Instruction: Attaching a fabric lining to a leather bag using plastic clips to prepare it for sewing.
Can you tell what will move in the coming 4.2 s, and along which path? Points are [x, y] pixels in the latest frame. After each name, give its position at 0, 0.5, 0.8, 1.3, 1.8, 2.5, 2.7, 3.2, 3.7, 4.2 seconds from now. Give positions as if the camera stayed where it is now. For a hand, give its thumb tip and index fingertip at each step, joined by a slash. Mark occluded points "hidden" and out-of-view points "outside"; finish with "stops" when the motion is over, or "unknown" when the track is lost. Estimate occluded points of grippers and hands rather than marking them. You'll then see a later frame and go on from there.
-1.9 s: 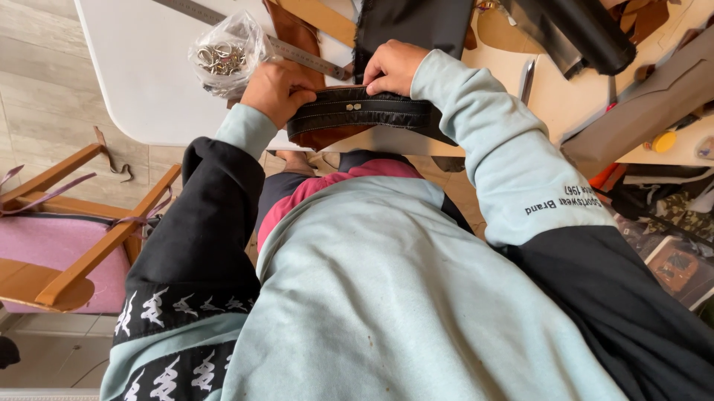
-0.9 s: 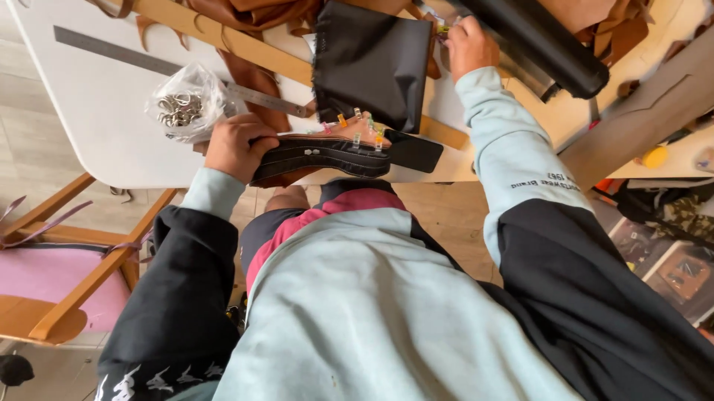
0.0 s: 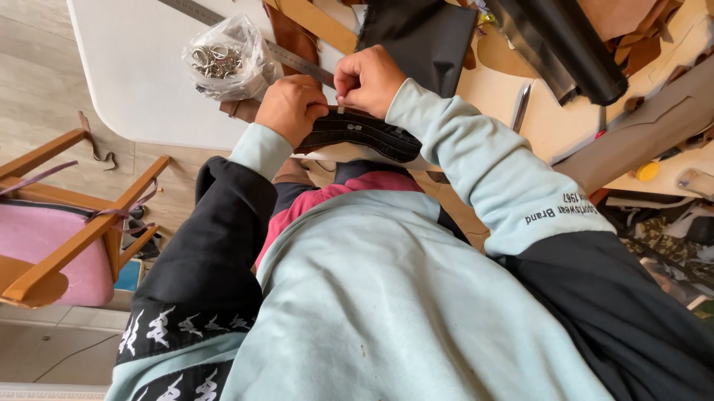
brown leather bag with black lining: [355, 131] [352, 126] [366, 125] [372, 122] [374, 122] [376, 122] [376, 124] [370, 121] [354, 129] [355, 136]
orange plastic clip: [340, 107] [342, 101] hidden hidden hidden hidden hidden hidden [331, 111] [354, 131]
pink plastic clip: hidden hidden hidden hidden [487, 35] [391, 96] [382, 104] [369, 98] [374, 126] [391, 139]
yellow-green plastic clip: hidden hidden hidden hidden hidden hidden hidden hidden [484, 11] [398, 64]
left hand: [323, 106]/[322, 110] [328, 106]/[327, 94] [369, 115]/[357, 110] [360, 102]/[351, 103] [363, 101]/[353, 102] [362, 103]/[358, 105] [364, 104]/[357, 106] [358, 102]/[350, 92] [316, 117]/[309, 96] [309, 138]/[314, 115]
right hand: [337, 103]/[343, 96] [377, 122]/[380, 112] [381, 122]/[384, 114] [477, 48]/[480, 35] [486, 42]/[487, 33] [398, 89]/[395, 83] [391, 96]/[385, 90] [481, 39]/[483, 22] [489, 25]/[490, 20] [405, 62]/[406, 56]

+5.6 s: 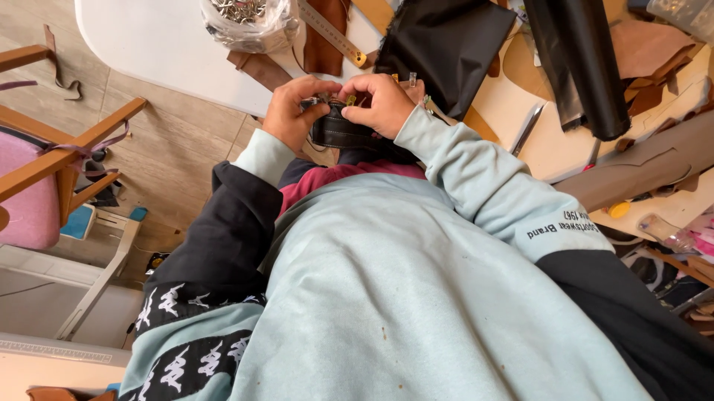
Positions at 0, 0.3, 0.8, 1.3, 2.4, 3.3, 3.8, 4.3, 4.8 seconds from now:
brown leather bag with black lining: [359, 125] [362, 128] [362, 123] [399, 120] [386, 122] [375, 129] [370, 117] [385, 109] [378, 99]
orange plastic clip: hidden hidden hidden [396, 110] [383, 121] [385, 121] [387, 108] [389, 95] [378, 40]
pink plastic clip: hidden hidden hidden [426, 132] [418, 135] hidden hidden [415, 123] [422, 61]
yellow-green plastic clip: [350, 99] [356, 102] [366, 96] [371, 93] [355, 110] [358, 111] [365, 96] [362, 73] [336, 14]
purple plastic clip: hidden hidden hidden hidden [527, 19] [356, 98] [355, 90] [359, 65] hidden
left hand: [327, 110]/[338, 89] [333, 108]/[338, 98] [348, 129]/[335, 69] [367, 135]/[359, 74] [341, 112]/[348, 106] [345, 104]/[343, 105] [352, 135]/[336, 67] [341, 93]/[342, 47] [317, 51]/[307, 3]
right hand: [342, 110]/[339, 104] [344, 107]/[345, 104] [354, 99]/[353, 97] [478, 41]/[482, 31] [524, 26]/[528, 21] [355, 97]/[362, 91] [363, 85]/[365, 75] [417, 164]/[442, 123] [442, 104]/[464, 76]

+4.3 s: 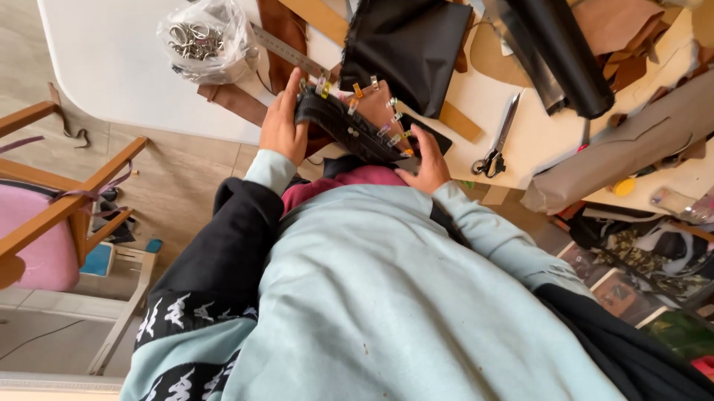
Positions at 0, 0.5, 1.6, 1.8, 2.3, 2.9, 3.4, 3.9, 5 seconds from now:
brown leather bag with black lining: [351, 120] [339, 112] [327, 117] [325, 126] [325, 141] [318, 137] [311, 141] [311, 143] [306, 117]
orange plastic clip: [353, 107] [328, 57] hidden hidden hidden [280, 80] [276, 83] [271, 86] hidden
pink plastic clip: [383, 130] [375, 71] hidden hidden hidden hidden hidden [343, 88] hidden
yellow-green plastic clip: [324, 89] [283, 40] hidden hidden hidden [242, 80] [236, 83] [230, 85] hidden
left hand: [303, 112]/[295, 69] [271, 77]/[257, 33] [256, 65]/[258, 59] [252, 68]/[249, 71] [242, 85]/[241, 84] [228, 90]/[229, 80] [217, 86]/[219, 81] [216, 90]/[219, 87] [388, 139]/[385, 136]
right hand: [396, 169]/[412, 126] [403, 109]/[420, 78] [388, 84]/[390, 78] [392, 88]/[391, 86] [401, 93]/[399, 91] [397, 88]/[394, 84] [394, 93]/[390, 85] [390, 97]/[387, 86] [377, 130]/[376, 82]

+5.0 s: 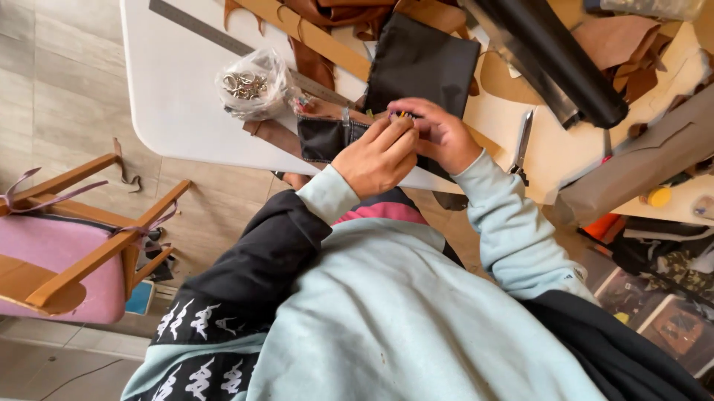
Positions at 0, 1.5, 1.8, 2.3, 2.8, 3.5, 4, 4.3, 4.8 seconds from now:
brown leather bag with black lining: [340, 134] [391, 138] [399, 139] [388, 145] [389, 149] [384, 162] [335, 163] [276, 195] [168, 264]
green plastic clip: hidden hidden hidden [509, 78] [454, 86] [377, 143] hidden hidden hidden
left hand: [415, 145]/[412, 143] [353, 125]/[351, 120] [361, 129]/[362, 125] [363, 135]/[364, 132] [364, 134]/[364, 133] [374, 142]/[367, 140] [288, 156]/[267, 119] [260, 200]/[224, 178] [200, 265]/[205, 262]
right hand: [403, 143]/[400, 102] [478, 93]/[480, 83] [501, 70]/[514, 69] [514, 81]/[513, 71] [458, 85]/[461, 84] [380, 143]/[384, 137] [360, 159]/[359, 154] [273, 241]/[274, 229] [115, 287]/[98, 281]

